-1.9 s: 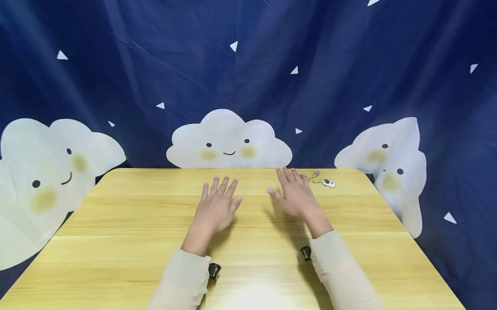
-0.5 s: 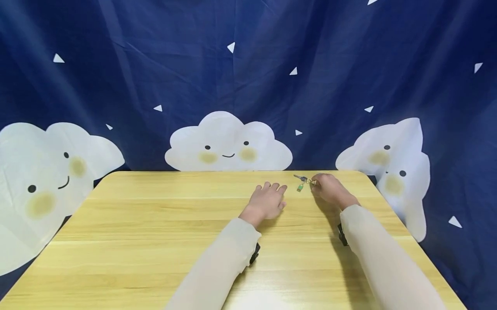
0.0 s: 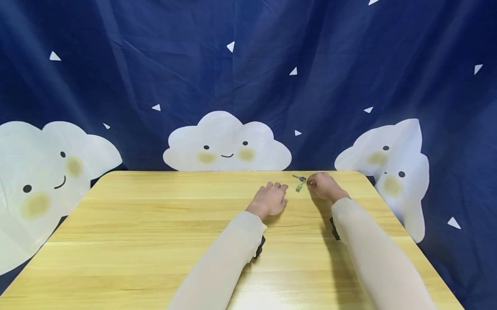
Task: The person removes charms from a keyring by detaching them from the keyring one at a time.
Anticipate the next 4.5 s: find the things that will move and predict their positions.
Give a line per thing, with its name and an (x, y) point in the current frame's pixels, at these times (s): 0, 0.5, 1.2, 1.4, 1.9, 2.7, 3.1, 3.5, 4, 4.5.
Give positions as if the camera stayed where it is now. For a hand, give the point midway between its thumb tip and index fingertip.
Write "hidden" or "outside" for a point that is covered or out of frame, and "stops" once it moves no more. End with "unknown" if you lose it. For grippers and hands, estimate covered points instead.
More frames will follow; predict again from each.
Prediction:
keyring with green and white astronaut charms: (304, 183) (301, 182) (296, 180) (293, 182) (274, 186) (262, 185) (255, 187) (258, 185) (256, 181) (251, 184)
left hand: (287, 194) (285, 190) (285, 183) (285, 179) (275, 174) (256, 170) (253, 172) stops
right hand: (307, 185) (305, 186) (297, 176) (292, 174) (276, 171) (260, 174) (257, 175) (261, 174) (259, 175) (256, 177)

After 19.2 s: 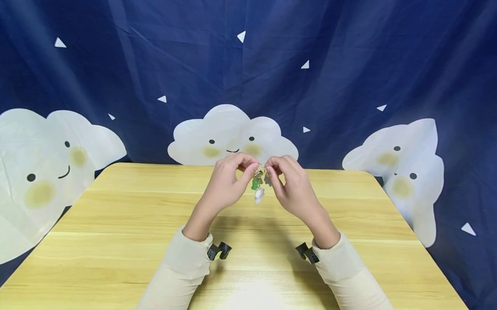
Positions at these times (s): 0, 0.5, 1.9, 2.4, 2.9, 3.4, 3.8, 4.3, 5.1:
keyring with green and white astronaut charms: (258, 183) (256, 184) (253, 184) (252, 184) (253, 183) (252, 183) (251, 184) stops
gray star charm with gold clasp: (268, 179) (268, 179) (278, 187) stops
right hand: (266, 168) (266, 168) (275, 178) (278, 178) (276, 179) (280, 173) (273, 176) (260, 188) (256, 174)

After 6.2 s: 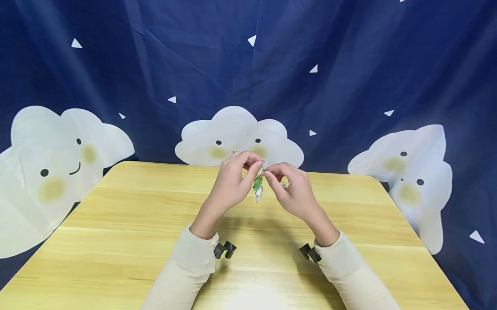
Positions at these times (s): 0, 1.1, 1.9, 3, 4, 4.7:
keyring with green and white astronaut charms: (259, 182) (257, 184) (261, 181) (266, 184) (266, 187) (267, 189)

